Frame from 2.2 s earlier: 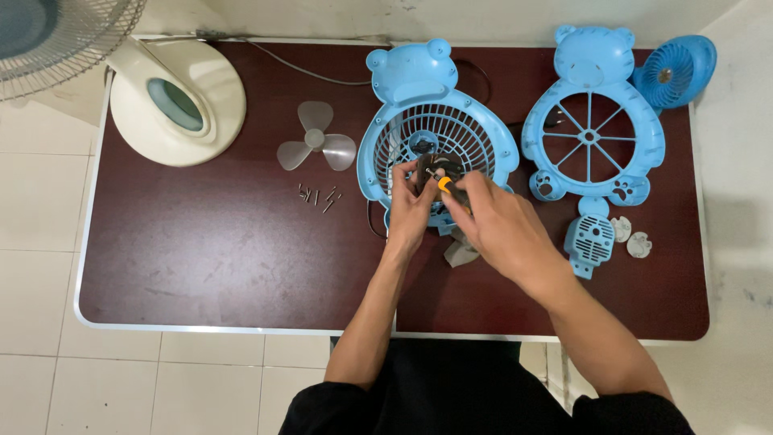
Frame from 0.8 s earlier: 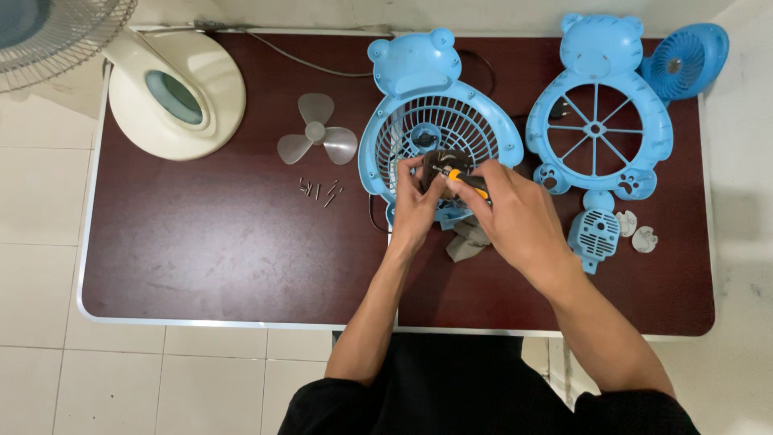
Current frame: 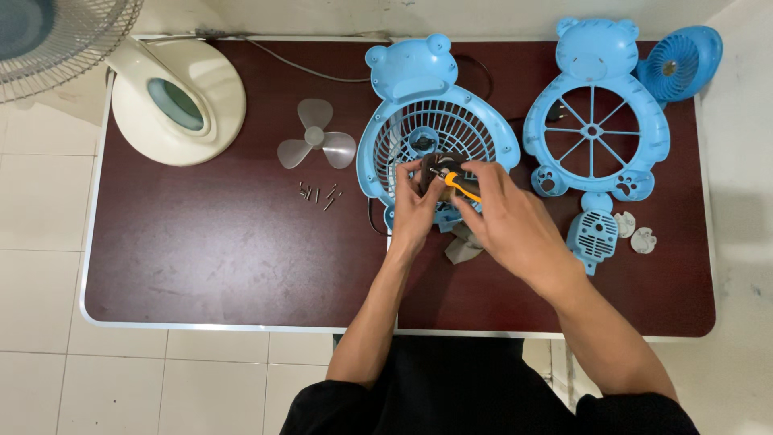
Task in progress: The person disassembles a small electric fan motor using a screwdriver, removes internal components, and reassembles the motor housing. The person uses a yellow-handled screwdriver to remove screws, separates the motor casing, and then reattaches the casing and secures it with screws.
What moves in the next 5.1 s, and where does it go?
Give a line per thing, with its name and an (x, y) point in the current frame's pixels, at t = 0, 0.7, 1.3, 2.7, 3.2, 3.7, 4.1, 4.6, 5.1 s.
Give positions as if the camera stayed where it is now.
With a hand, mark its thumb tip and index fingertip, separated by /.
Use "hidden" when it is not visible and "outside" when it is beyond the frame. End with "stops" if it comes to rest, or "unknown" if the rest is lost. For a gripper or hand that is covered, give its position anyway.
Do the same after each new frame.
right hand: (459, 204)/(474, 172) (447, 207)/(457, 180) (450, 197)/(466, 183) (444, 200)/(450, 178) (443, 202)/(450, 185) (441, 196)/(453, 188) (442, 195)/(456, 188) (445, 190)/(458, 184) (449, 189)/(464, 179)

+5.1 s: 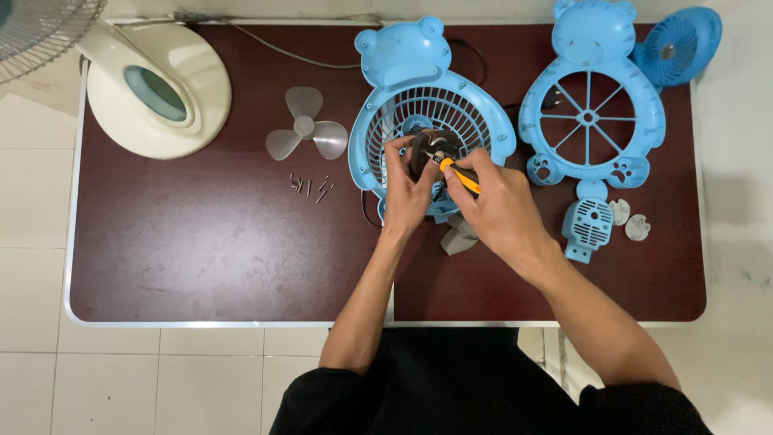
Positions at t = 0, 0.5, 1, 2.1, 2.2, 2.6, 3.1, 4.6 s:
yellow and black screwdriver: (453, 170) (576, 150) (532, 190) (534, 205) (534, 205) (537, 188) hidden hidden
small electric fan motor: (434, 152) (435, 152) (437, 153) (437, 150) (436, 150) (434, 153) (433, 145) (412, 150)
left hand: (437, 160)/(418, 142) (429, 155)/(414, 124) (443, 159)/(428, 123) (455, 177)/(425, 125) (453, 177)/(424, 126) (450, 179)/(424, 127) (448, 177)/(425, 116) (416, 177)/(400, 125)
right hand: (446, 175)/(461, 166) (572, 166)/(576, 148) (529, 194)/(537, 185) (529, 217)/(544, 207) (529, 217)/(544, 206) (517, 179)/(537, 157) (446, 143)/(442, 110) (445, 161)/(432, 153)

